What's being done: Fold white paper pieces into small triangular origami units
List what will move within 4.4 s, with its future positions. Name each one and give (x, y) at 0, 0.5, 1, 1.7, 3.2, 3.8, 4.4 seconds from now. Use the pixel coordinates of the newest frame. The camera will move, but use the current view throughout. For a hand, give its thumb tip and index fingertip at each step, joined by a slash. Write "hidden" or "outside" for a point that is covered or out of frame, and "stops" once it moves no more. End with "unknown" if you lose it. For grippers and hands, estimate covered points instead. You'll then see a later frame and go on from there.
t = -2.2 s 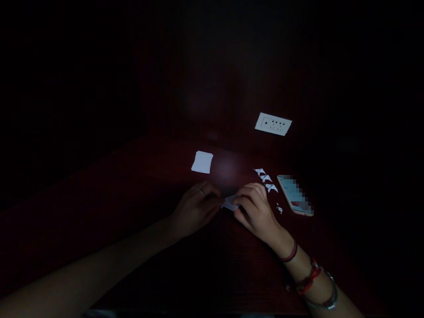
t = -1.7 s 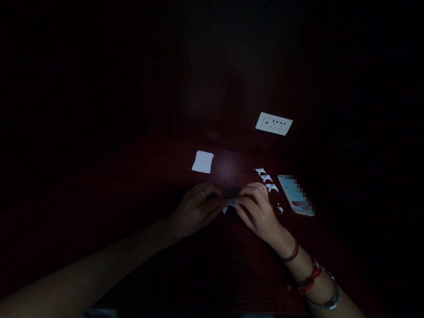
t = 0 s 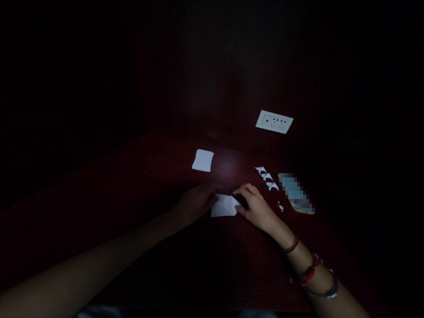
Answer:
white origami paper: (225, 206) (223, 207) (230, 207) (231, 195) (219, 209) (220, 211) (220, 214)
left hand: (217, 197)/(223, 188) (221, 214)/(215, 194) (220, 205)/(212, 200) (221, 196)/(222, 193) (218, 205)/(217, 206) (215, 217)/(221, 209) (213, 218)/(224, 210)
right hand: (238, 207)/(233, 195) (231, 213)/(231, 203) (231, 215)/(233, 192) (236, 192)/(238, 199) (225, 220)/(221, 209) stops

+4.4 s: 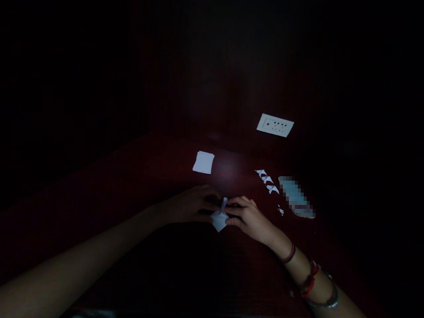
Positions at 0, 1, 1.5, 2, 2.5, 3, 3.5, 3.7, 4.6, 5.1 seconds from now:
white origami paper: (220, 217) (219, 217) (222, 215) (224, 215) (225, 216) (225, 219) (226, 211) (231, 202) (225, 202) (227, 204)
left hand: (213, 222)/(224, 214) (214, 215)/(218, 213) (213, 220)/(222, 220) (215, 219)/(222, 220) (214, 220)/(222, 220) (213, 218)/(219, 216) (223, 208)/(220, 202) (225, 201)/(221, 197) (220, 199)/(218, 197) (220, 204)/(228, 203)
right hand: (227, 223)/(220, 210) (226, 222)/(222, 220) (224, 221)/(223, 217) (231, 214)/(226, 199) (233, 207)/(228, 200) (230, 214)/(224, 212) (236, 206)/(230, 205) (242, 201)/(234, 201) (239, 200)/(234, 196) (234, 204)/(230, 203)

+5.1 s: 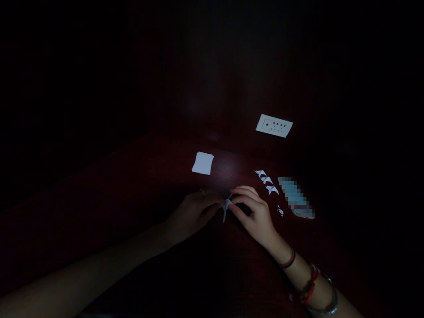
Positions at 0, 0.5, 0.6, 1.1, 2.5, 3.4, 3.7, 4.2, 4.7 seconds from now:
left hand: (219, 207)/(227, 205) (221, 206)/(229, 202) (221, 206)/(229, 201) (221, 206)/(227, 197) (224, 204)/(226, 201) (225, 207)/(226, 206) (225, 207)/(226, 208) (226, 212)/(229, 206) (226, 211)/(227, 205)
right hand: (233, 206)/(230, 205) (235, 206)/(230, 203) (235, 205)/(230, 202) (237, 206)/(229, 200) (235, 207)/(229, 206) (233, 206)/(227, 205) (234, 205)/(228, 204) (240, 201)/(235, 203) (234, 206)/(231, 202)

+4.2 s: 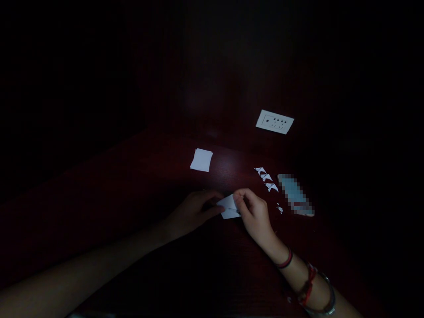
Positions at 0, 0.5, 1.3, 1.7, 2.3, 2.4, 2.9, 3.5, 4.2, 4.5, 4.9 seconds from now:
white origami paper: (229, 207) (225, 204) (221, 206) (222, 208) (222, 213) (224, 212) (224, 213) (221, 200) (222, 208) stops
left hand: (223, 209)/(226, 203) (223, 208)/(225, 202) (219, 205)/(221, 202) (217, 200)/(217, 207) (221, 205)/(222, 210) (221, 203)/(223, 209) (223, 204)/(221, 210) (220, 202)/(219, 204) (219, 200)/(216, 211) (220, 203)/(220, 207) (218, 202)/(219, 207)
right hand: (238, 198)/(233, 200) (232, 203)/(229, 199) (228, 207)/(223, 207) (227, 209)/(226, 211) (227, 208)/(233, 216) (226, 207)/(232, 215) (229, 204)/(227, 209) (227, 206)/(227, 215) (226, 208)/(224, 214) (226, 204)/(229, 211) (224, 207)/(222, 209)

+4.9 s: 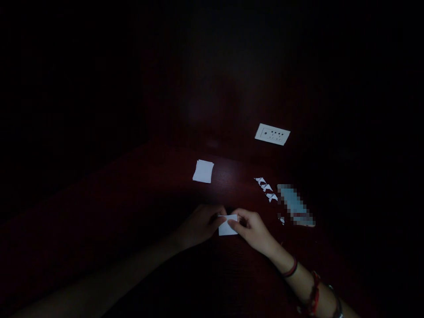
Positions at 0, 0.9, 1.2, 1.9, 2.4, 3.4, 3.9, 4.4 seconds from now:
white origami paper: (227, 225) (227, 222) (229, 220) (224, 217) (228, 223) (223, 218) (229, 216) (230, 225)
left hand: (225, 217)/(226, 222) (225, 215)/(225, 220) (225, 217)/(227, 220) (223, 212)/(224, 216) (226, 216)/(229, 214) (221, 204)/(221, 208) (223, 215)/(223, 217) (224, 217)/(225, 221)
right hand: (230, 222)/(229, 223) (233, 220)/(232, 218) (235, 218)/(232, 219) (246, 210)/(241, 213) (236, 216)/(232, 222) (230, 226)/(229, 207) (236, 217)/(234, 219) (235, 220)/(232, 216)

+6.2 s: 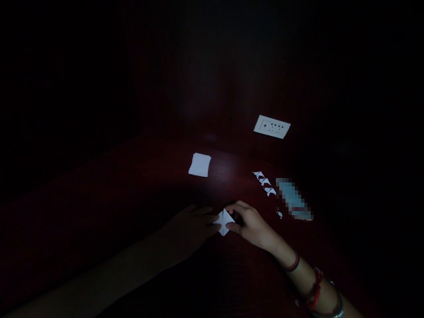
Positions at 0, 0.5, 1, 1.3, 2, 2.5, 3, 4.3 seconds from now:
left hand: (209, 234)/(222, 230) (205, 230)/(222, 220) (205, 227)/(226, 224) (204, 227)/(224, 222) stops
right hand: (229, 227)/(224, 212) (229, 221)/(225, 206) (230, 220)/(229, 212) (232, 219)/(231, 218) (234, 225)/(228, 229) (234, 226)/(226, 229) (236, 225)/(224, 228) (238, 224)/(230, 226)

